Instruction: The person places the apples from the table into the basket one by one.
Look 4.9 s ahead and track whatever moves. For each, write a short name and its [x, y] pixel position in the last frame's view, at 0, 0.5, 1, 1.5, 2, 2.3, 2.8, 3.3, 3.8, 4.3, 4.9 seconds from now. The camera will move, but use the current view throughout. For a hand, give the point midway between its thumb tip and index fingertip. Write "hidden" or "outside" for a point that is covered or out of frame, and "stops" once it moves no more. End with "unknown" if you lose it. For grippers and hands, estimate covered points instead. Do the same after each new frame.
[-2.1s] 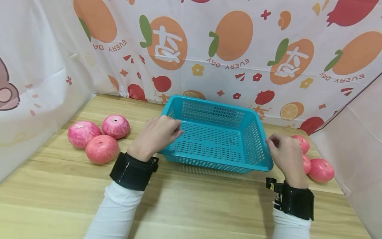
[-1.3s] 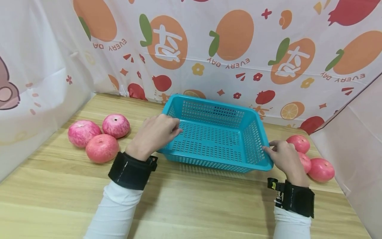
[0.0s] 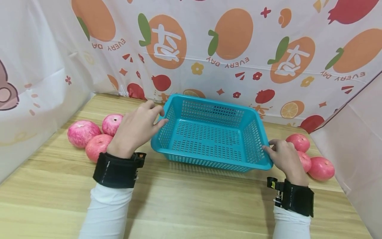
coral red apple: [100, 148] [100, 148] [100, 148] [100, 148] [100, 148] [100, 148] [103, 149] [104, 149] [104, 149] [105, 149] [108, 150]
left hand: [154, 119] [140, 117] [128, 122] [120, 129] [115, 133] [113, 134] [103, 141] [100, 145] [99, 147] [100, 148] [105, 151]

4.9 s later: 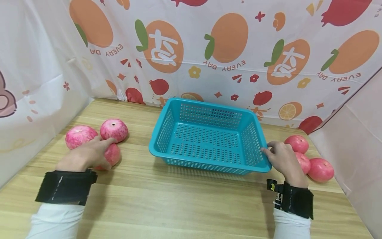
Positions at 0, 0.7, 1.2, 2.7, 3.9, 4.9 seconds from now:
coral red apple: [106, 155] [106, 155] [109, 149] [114, 146] [127, 118] [158, 107]
left hand: [103, 155] [104, 156] [105, 148] [111, 145] [122, 118] [152, 108]

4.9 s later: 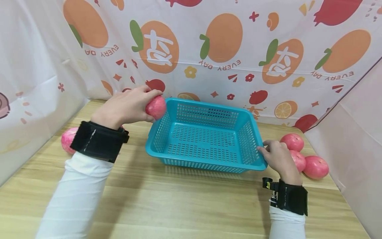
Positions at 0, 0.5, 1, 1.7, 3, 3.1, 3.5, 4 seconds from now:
coral red apple: [154, 108] [165, 107] [173, 107] [177, 108] [180, 111] [178, 111] [178, 112] [181, 115]
left hand: [148, 108] [158, 108] [166, 109] [171, 108] [174, 112] [173, 112] [172, 114] [175, 116]

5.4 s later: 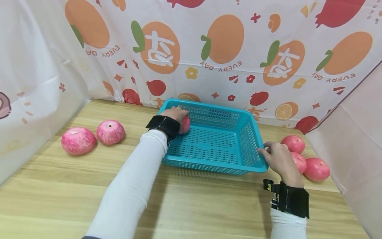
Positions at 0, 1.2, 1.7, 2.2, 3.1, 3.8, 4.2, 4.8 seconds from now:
left hand: [174, 122] [176, 125] [176, 124] [183, 113] [175, 106] [157, 102] [150, 100] [137, 101]

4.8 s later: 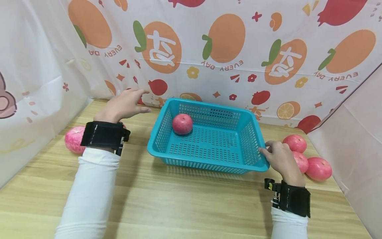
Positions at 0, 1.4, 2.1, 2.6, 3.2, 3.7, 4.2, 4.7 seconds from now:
mottled pink apple: [113, 132] [113, 132] [115, 132] [115, 132] [116, 132] [116, 132] [121, 119] [128, 115]
left hand: [139, 101] [116, 121] [114, 129] [112, 129] [113, 130] [114, 129] [117, 119] [124, 113]

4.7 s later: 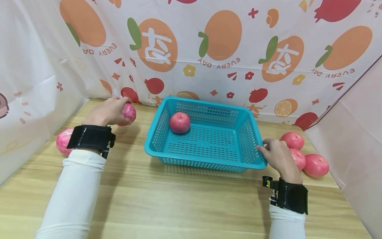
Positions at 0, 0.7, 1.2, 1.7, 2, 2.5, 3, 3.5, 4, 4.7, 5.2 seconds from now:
mottled pink apple: [124, 114] [130, 109] [132, 108] [138, 103] [143, 99] [157, 97] [164, 97] [168, 100] [174, 101] [180, 104] [187, 105]
left hand: [120, 113] [125, 109] [128, 107] [133, 103] [138, 98] [151, 96] [158, 97] [163, 99] [167, 101] [175, 105] [182, 107]

